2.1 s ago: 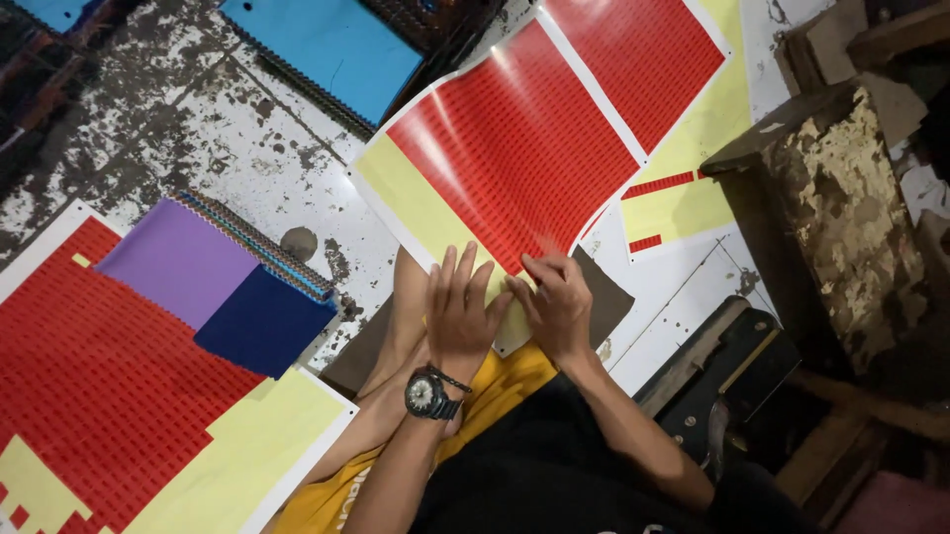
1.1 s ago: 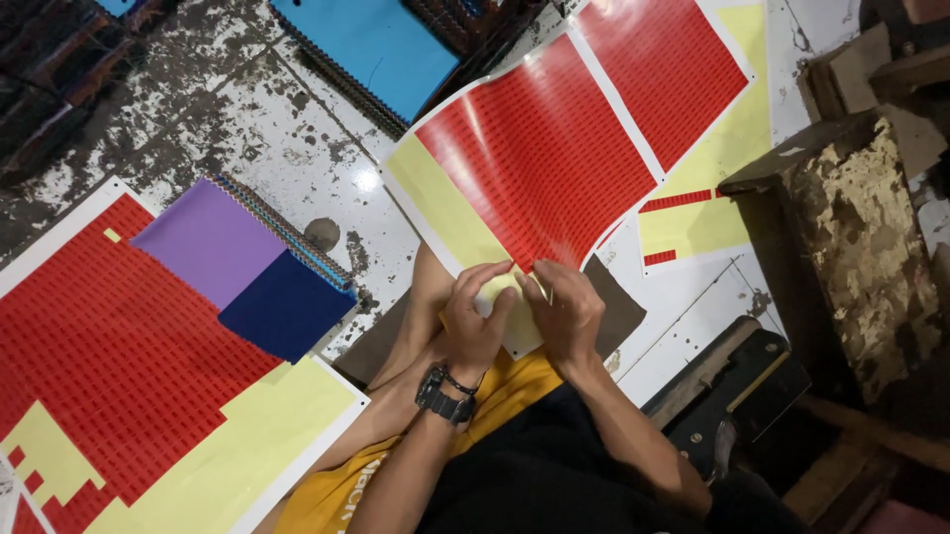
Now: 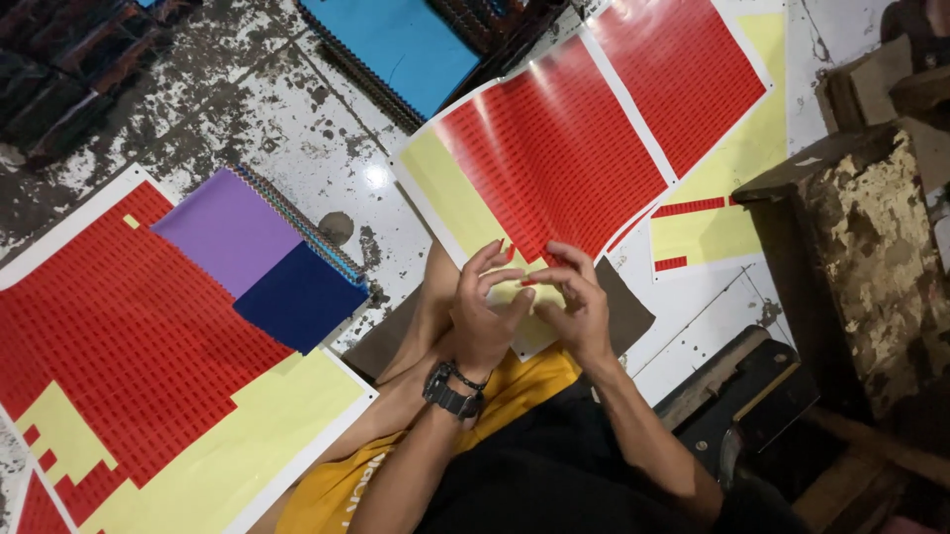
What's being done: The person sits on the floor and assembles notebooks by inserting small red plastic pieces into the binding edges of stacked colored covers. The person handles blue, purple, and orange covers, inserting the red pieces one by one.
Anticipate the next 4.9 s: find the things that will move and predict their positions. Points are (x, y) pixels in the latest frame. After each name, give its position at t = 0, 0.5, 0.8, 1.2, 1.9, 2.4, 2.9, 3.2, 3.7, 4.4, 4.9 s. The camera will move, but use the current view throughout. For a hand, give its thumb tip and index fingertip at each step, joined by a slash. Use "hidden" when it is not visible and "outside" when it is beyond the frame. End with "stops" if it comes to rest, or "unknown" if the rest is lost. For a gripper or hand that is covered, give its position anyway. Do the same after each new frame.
small red sticker: (509, 252) (494, 266) (497, 254) (489, 254) (478, 246) (487, 248) (480, 250) (481, 251) (472, 247) hidden hidden
small red sticker: (527, 282) (488, 241) (486, 233) (477, 230) (460, 231) (470, 232) (462, 233) (461, 233) (453, 232) (235, 259) (146, 311)
small red sticker: hidden hidden (525, 275) (512, 270) (498, 259) (505, 262) (498, 264) (495, 264) (486, 261) (333, 298) (195, 331)
small red sticker: hidden hidden hidden hidden (509, 290) (488, 326) (477, 321) (473, 318) (399, 339) (279, 373) (216, 407)
left hand: (534, 294)/(495, 242) (514, 281)/(485, 245) (528, 285)/(487, 239) (518, 276)/(478, 236) (464, 265)/(452, 229) (465, 261)/(459, 228) (458, 257)/(452, 227) (457, 258)/(451, 227) (457, 258)/(443, 231) (215, 295)/(261, 267) (137, 343)/(189, 318)
right hand: (531, 300)/(532, 277) (528, 262)/(542, 252) (525, 291)/(529, 269) (518, 261)/(538, 241) (513, 295)/(514, 286) (492, 334)/(489, 321) (478, 338)/(491, 320) (487, 342)/(492, 331) (487, 314)/(493, 306) (305, 255)/(294, 240) (209, 319)/(210, 321)

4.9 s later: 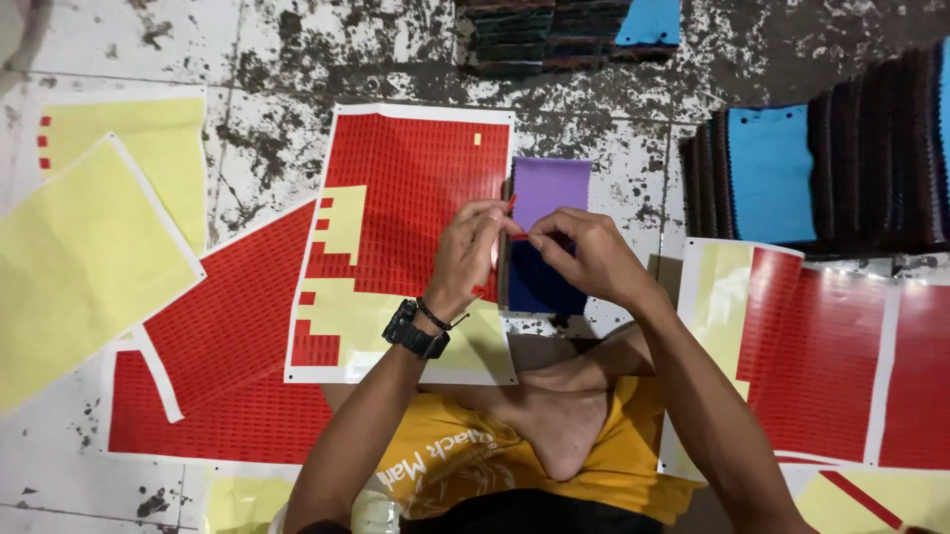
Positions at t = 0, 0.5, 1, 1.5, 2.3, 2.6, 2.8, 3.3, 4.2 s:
small red sticker: (512, 200) hidden hidden hidden hidden hidden hidden hidden (522, 182)
small red sticker: (520, 236) (541, 173) (529, 172) hidden hidden hidden hidden hidden hidden
small red sticker: (478, 289) hidden hidden hidden (490, 230) (491, 230) hidden hidden (492, 222)
left hand: (495, 213)/(518, 225) (511, 192)/(520, 182) (509, 189)/(518, 181) (512, 186)/(520, 173) (494, 192)/(520, 153) (496, 193)/(523, 157) (489, 187)/(504, 151) (504, 183)/(525, 174) (498, 179)/(524, 147)
right hand: (536, 237)/(531, 238) (553, 178)/(551, 179) (540, 182)/(537, 182) (548, 176)/(548, 147) (535, 194)/(532, 189) (536, 196)/(532, 194) (546, 186)/(541, 188) (537, 183)/(537, 185) (534, 191)/(532, 185)

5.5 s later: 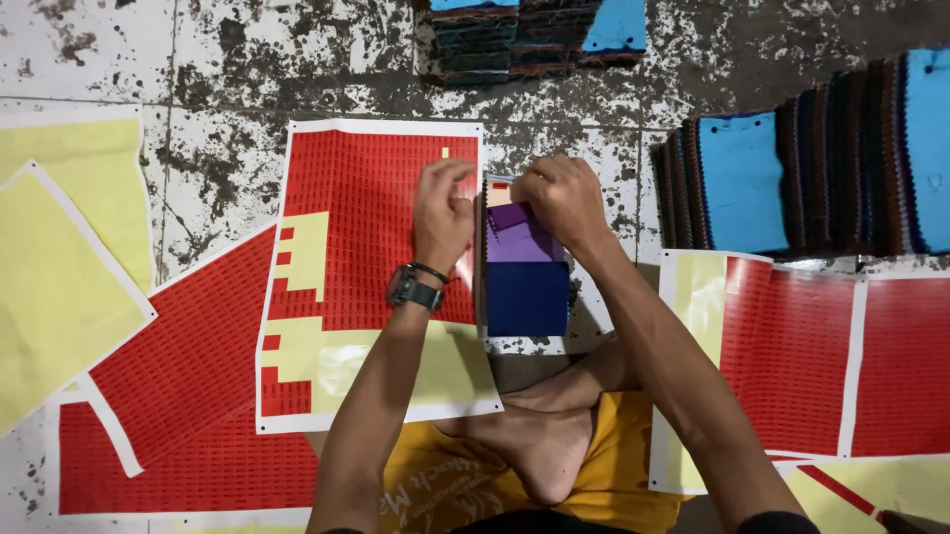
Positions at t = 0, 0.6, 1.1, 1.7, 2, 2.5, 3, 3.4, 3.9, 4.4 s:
small red sticker: hidden (458, 235) (456, 235) (455, 234) (455, 234) (497, 221) (504, 184) (504, 184) (503, 184) hidden
small red sticker: hidden (496, 211) (501, 186) (499, 185) hidden hidden hidden hidden hidden hidden
left hand: (455, 202)/(474, 168) (475, 195)/(483, 157) (470, 204)/(484, 191) (471, 204)/(487, 185) (464, 181)/(471, 168) (485, 159)/(494, 157) (464, 191)/(477, 180) (476, 192)/(497, 185) (459, 198)/(473, 178) (496, 157)/(515, 146)
right hand: (519, 180)/(527, 191) (512, 213)/(507, 209) (510, 192)/(505, 192) (523, 189)/(523, 188) (523, 234)/(521, 226) (503, 226)/(501, 222) (514, 190)/(511, 194) (508, 195)/(509, 198) (519, 181)/(522, 190) (504, 227)/(498, 222)

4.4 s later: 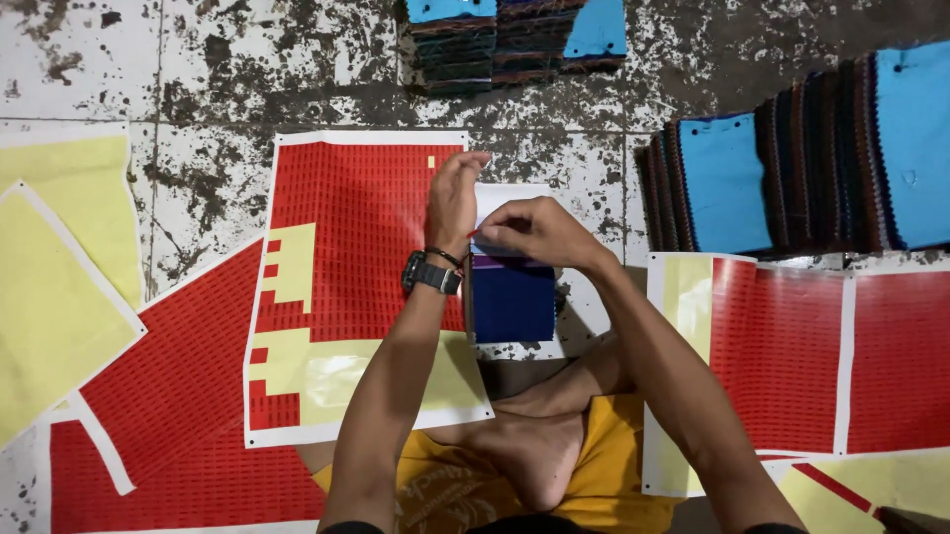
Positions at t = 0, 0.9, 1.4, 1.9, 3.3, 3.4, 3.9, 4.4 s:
small red sticker: (473, 233) (481, 192) (483, 193) hidden hidden hidden hidden hidden
left hand: (473, 167)/(491, 155) (461, 206)/(480, 197) (451, 210)/(465, 192) (466, 207)/(486, 205) (475, 216)/(487, 200) (471, 216)/(487, 198) (678, 359)/(694, 360) (690, 404)/(713, 377)
right hand: (482, 236)/(477, 231) (494, 206)/(496, 206) (510, 191)/(511, 197) (520, 263)/(513, 236) (499, 341)/(505, 312) (501, 332)/(508, 310) (751, 384)/(757, 372) (699, 392)/(722, 396)

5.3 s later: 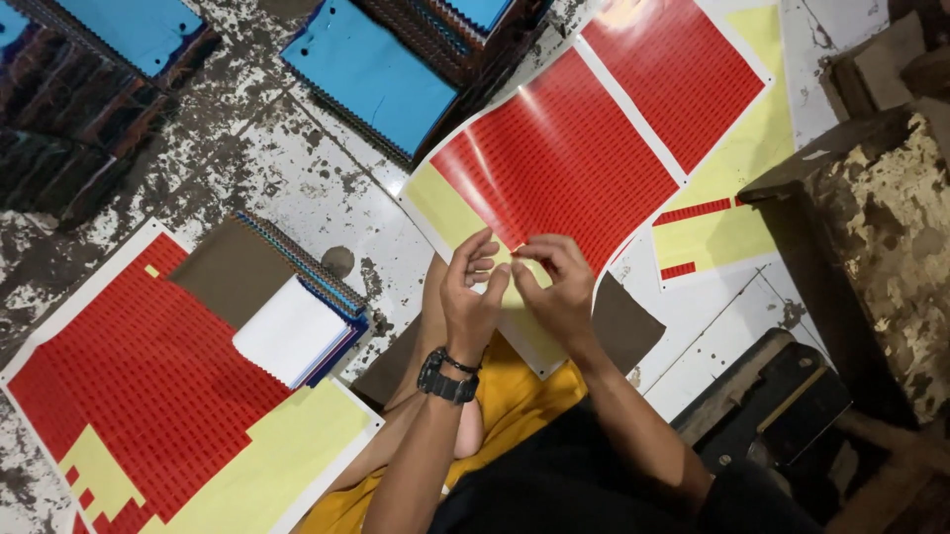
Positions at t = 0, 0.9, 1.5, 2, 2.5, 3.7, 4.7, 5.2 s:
small red sticker: (515, 251) (492, 234) (469, 235) (461, 233) (450, 229) (435, 235) (370, 249) hidden
small red sticker: hidden (518, 257) (477, 234) (441, 212) (429, 217) (414, 225) (345, 241) (162, 340)
small red sticker: hidden hidden (505, 250) (488, 251) (472, 248) (457, 251) (392, 263) (295, 275)
small red sticker: hidden hidden hidden hidden (486, 286) (436, 304) (374, 327) (217, 404)
small red sticker: hidden hidden hidden hidden hidden (445, 318) (386, 343) hidden
left hand: (508, 266)/(487, 232) (512, 263)/(467, 218) (495, 263)/(448, 220) (488, 257)/(445, 218) (447, 244)/(424, 219) (401, 251)/(390, 221) (329, 274)/(320, 237) (149, 362)/(192, 347)
right hand: (512, 265)/(519, 250) (520, 283)/(520, 253) (504, 268)/(509, 246) (504, 240)/(518, 226) (481, 295)/(488, 281) (468, 275)/(486, 244) (413, 306)/(419, 276) (204, 352)/(202, 348)

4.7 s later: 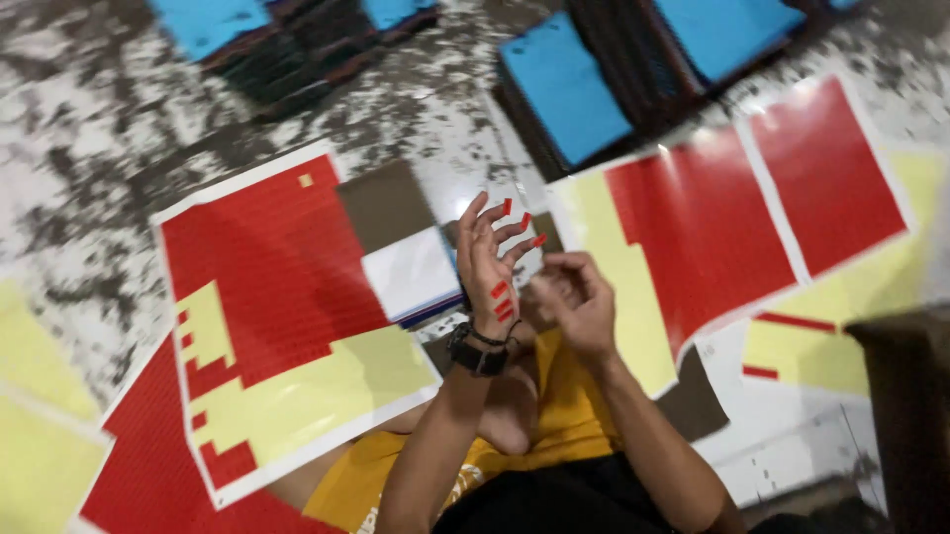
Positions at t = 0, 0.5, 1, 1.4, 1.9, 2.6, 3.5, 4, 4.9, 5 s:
small red sticker: (525, 221) hidden hidden hidden hidden (336, 206) (367, 186) hidden hidden hidden
small red sticker: (508, 206) (331, 227) hidden hidden hidden hidden hidden hidden (358, 191) (359, 191)
small red sticker: (539, 240) (446, 220) (366, 203) (352, 195) hidden hidden hidden hidden hidden hidden
small red sticker: (499, 289) (345, 299) hidden hidden hidden hidden hidden hidden hidden hidden
left hand: (486, 227)/(485, 196) (317, 239)/(346, 243) (333, 232)/(332, 215) (349, 224)/(351, 207) (351, 224)/(354, 198) (318, 226)/(315, 188) (339, 212)/(353, 196) (302, 224)/(280, 175) (325, 216)/(321, 185) (324, 219)/(335, 199)
right hand: (534, 286)/(547, 263) (365, 248)/(362, 245) (374, 209)/(373, 210) (364, 193)/(368, 198) (377, 204)/(377, 196) (365, 215)/(359, 206) (379, 204)/(383, 192) (368, 183)/(377, 187) (372, 192)/(372, 195) (370, 191)/(374, 196)

